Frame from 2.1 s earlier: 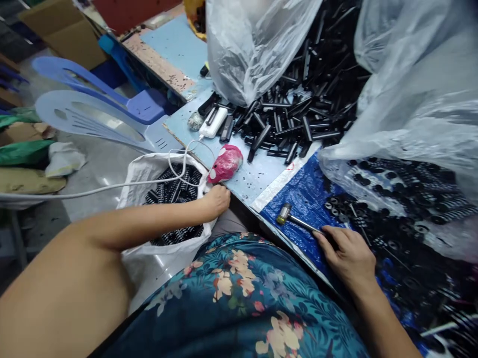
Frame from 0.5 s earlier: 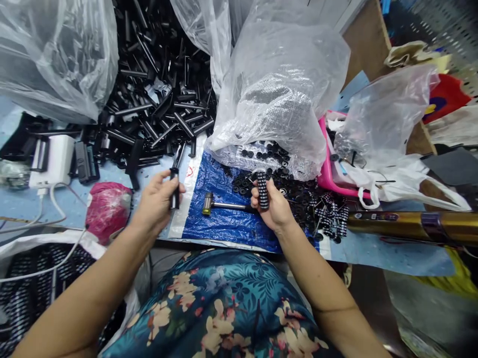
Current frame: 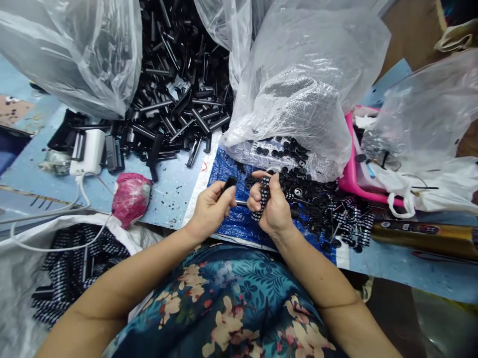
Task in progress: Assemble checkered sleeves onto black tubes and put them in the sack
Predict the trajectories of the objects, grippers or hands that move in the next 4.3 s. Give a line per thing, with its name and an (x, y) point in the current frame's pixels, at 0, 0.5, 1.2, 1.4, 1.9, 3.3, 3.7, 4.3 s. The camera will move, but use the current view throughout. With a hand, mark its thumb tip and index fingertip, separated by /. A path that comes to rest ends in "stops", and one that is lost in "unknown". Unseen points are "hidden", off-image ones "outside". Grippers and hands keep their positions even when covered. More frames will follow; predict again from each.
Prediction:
small yellow-faced mallet: (246, 204) (246, 204) (246, 204) (248, 207) (238, 203) (251, 216) stops
black plastic tube: (226, 190) (227, 196) (228, 202) (209, 191) (206, 191) hidden hidden hidden
checkered sleeve: (262, 197) (238, 195) (233, 204) (208, 195) (205, 195) hidden hidden hidden
black plastic tube: hidden hidden hidden hidden hidden (177, 156) (178, 175) (216, 188)
checkered sleeve: hidden hidden hidden hidden hidden hidden (296, 152) (262, 193)
left hand: (239, 189)/(235, 196) (244, 200)/(234, 205) (233, 200)/(233, 197) (215, 196)/(214, 192) (213, 204)/(204, 198) (179, 161)/(176, 162) (182, 165)/(178, 169) (226, 185)/(225, 192)
right hand: (276, 172)/(255, 176) (231, 228)/(247, 185) (228, 233)/(250, 188) (252, 211)/(251, 203) (240, 210)/(235, 202) unknown

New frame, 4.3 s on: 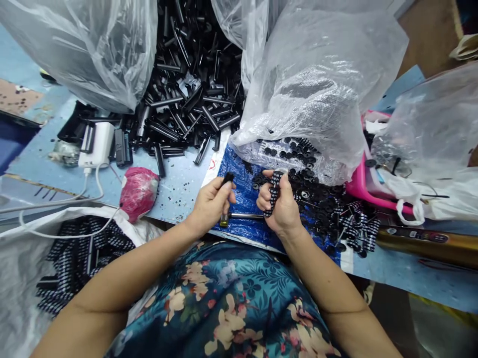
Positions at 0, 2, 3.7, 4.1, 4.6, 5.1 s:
small yellow-faced mallet: (255, 217) (247, 200) (255, 217) stops
black plastic tube: (226, 186) (210, 190) hidden hidden hidden hidden
checkered sleeve: (273, 193) (210, 194) hidden hidden hidden hidden
black plastic tube: hidden hidden (191, 158) (221, 183) (245, 189) (238, 192)
checkered sleeve: hidden hidden (316, 153) (276, 190) (256, 185) (242, 200)
left hand: (238, 183)/(235, 190) (217, 199)/(206, 191) (183, 162)/(177, 155) (228, 176)/(226, 175) (263, 197)/(254, 200) (242, 184)/(245, 195)
right hand: (286, 171)/(267, 174) (241, 206)/(235, 202) (314, 151)/(319, 155) (285, 167)/(268, 173) (261, 192)/(259, 165) (232, 224)/(255, 186)

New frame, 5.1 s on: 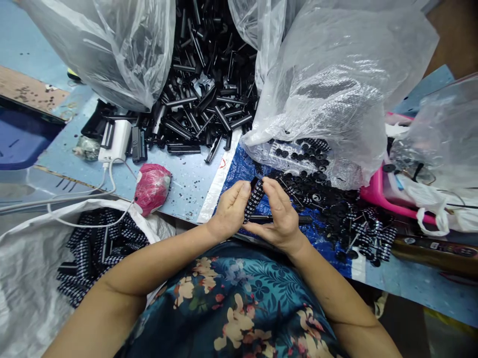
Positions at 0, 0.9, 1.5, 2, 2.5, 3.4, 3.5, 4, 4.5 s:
small yellow-faced mallet: (266, 219) (267, 213) (259, 196) (268, 192) (269, 212) (275, 213) stops
black plastic tube: (250, 192) (228, 191) (225, 187) (230, 190) hidden hidden hidden hidden hidden
checkered sleeve: (254, 200) (226, 194) (225, 191) (229, 194) hidden hidden hidden hidden hidden
clear plastic bag of checkered sleeves: (336, 89) (336, 89) (336, 89) (336, 89) (336, 89) (330, 90) (330, 89) (325, 90) (322, 90)
left hand: (255, 184)/(256, 195) (231, 198)/(227, 194) stops
right hand: (243, 223)/(269, 187) (272, 200)/(269, 206) (256, 204)/(250, 197) (259, 202)/(253, 193) (276, 206)/(281, 197) (305, 155)/(297, 152) (301, 157)/(294, 153) (290, 152)/(295, 150) (303, 151)/(296, 149)

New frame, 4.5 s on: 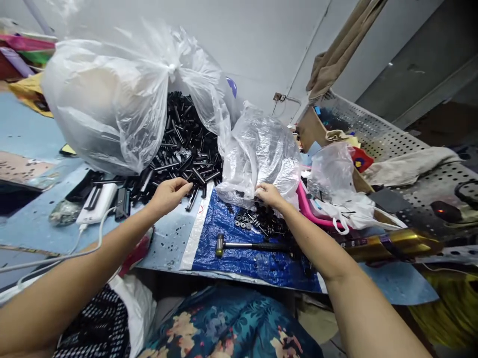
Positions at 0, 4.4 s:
clear plastic bag of checkered sleeves: (260, 157) (275, 159)
left hand: (194, 185)/(190, 192) (270, 128)/(271, 127)

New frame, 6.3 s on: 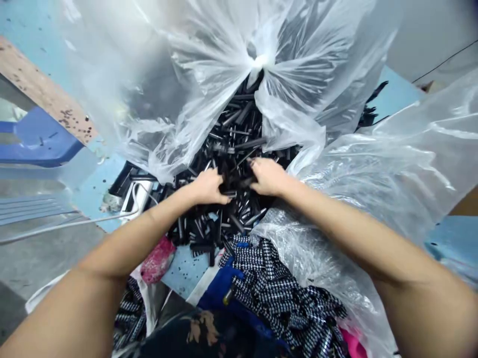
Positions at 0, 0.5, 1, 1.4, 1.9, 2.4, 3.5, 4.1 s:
black plastic tube: hidden hidden (198, 278) (198, 278) (198, 278) (198, 278) (176, 319) (205, 322)
checkered sleeve: hidden hidden hidden hidden hidden hidden (232, 302) outside
bunch of black plastic tubes: (238, 179) (243, 153) (221, 186) stops
left hand: (228, 201)/(228, 186) (245, 145)/(241, 134) (229, 187)/(228, 177) outside outside/(223, 347) outside (183, 328)/(180, 312) (213, 329)/(212, 319)
right hand: (250, 187)/(244, 165) (250, 149)/(257, 133) (264, 173)/(268, 169) (337, 334)/(316, 302) outside (256, 333)/(264, 321) (230, 307)/(232, 291) outside/(274, 340)

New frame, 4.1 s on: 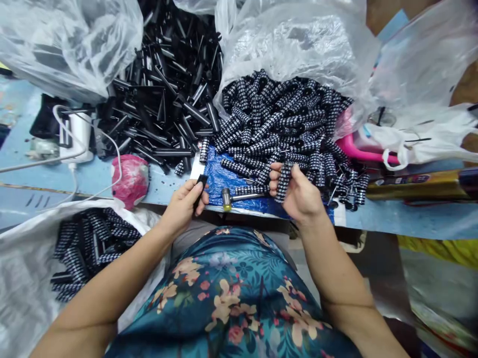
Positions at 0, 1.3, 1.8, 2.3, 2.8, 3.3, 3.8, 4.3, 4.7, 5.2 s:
small yellow-faced mallet: (255, 197) (255, 197) (255, 197) (255, 197) (255, 197) (254, 189) (262, 193) (236, 191) (224, 215) (271, 204)
black plastic tube: (199, 193) (228, 201) (221, 200) (221, 185) (203, 181) (199, 185) (212, 187) (209, 185) (213, 182) hidden
checkered sleeve: (283, 183) (231, 206) (224, 207) (219, 191) (207, 186) (202, 194) (210, 192) (208, 188) (211, 186) hidden
left hand: (207, 184)/(207, 190) (234, 191)/(234, 194) (227, 194)/(223, 195) (227, 190)/(224, 187) (209, 175)/(202, 176) (204, 185)/(197, 184) (217, 194)/(211, 192) (217, 191)/(210, 189) (217, 192)/(207, 185) (202, 208)/(201, 205)
right hand: (293, 163)/(275, 167) (223, 227)/(246, 189) (221, 232)/(234, 183) (245, 187)/(238, 169) (243, 179)/(239, 160) (245, 188)/(247, 187) (261, 193)/(260, 192) (238, 189)/(240, 192) (225, 215)/(227, 213) (266, 206)/(267, 200)

